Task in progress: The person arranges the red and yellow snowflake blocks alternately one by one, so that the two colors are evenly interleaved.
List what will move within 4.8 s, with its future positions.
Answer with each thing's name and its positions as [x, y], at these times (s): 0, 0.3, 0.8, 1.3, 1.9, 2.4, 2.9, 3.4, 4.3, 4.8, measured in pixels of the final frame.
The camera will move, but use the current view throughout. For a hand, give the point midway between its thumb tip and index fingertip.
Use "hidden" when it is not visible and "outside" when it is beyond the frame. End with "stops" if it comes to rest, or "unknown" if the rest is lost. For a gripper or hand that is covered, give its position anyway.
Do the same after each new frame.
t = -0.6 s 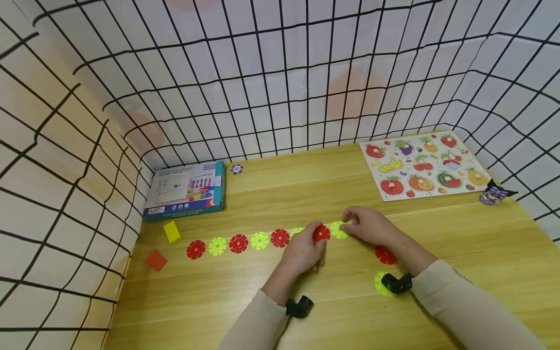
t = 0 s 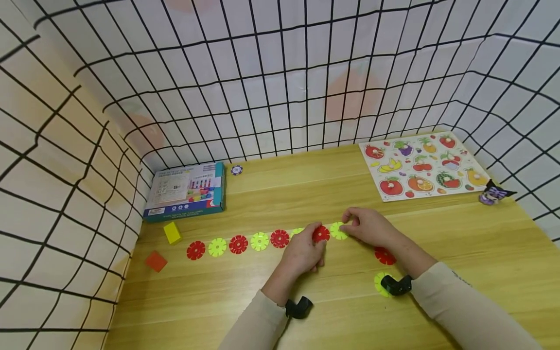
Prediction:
red snowflake block: [385, 256] [385, 256] [385, 256] [386, 255] [385, 254] [386, 256] [367, 231] [361, 228] stops
left hand: [327, 232] [329, 232] [347, 232] [346, 231] [345, 231] [345, 231] [345, 231] [346, 232] [354, 233] [365, 231]
right hand: [345, 225] [353, 225] [387, 246] [389, 254] [388, 253] [387, 254] [368, 229] [362, 228] [388, 269] [388, 284]

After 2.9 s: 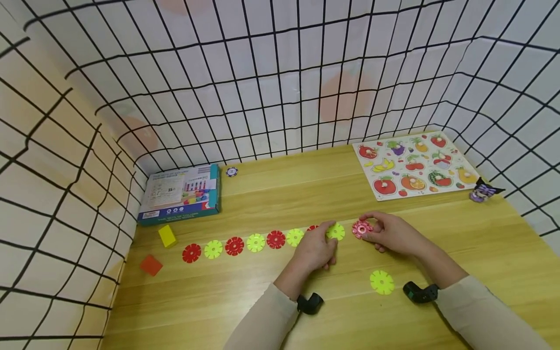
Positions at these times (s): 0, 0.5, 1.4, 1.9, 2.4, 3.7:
yellow snowflake block: [382, 282] [382, 282] [382, 282] [383, 282] [381, 284] [380, 226]
left hand: [341, 230] [341, 231] [349, 232] [360, 230] stops
right hand: [363, 228] [357, 227] [383, 267] [384, 281] [382, 283] [383, 223]

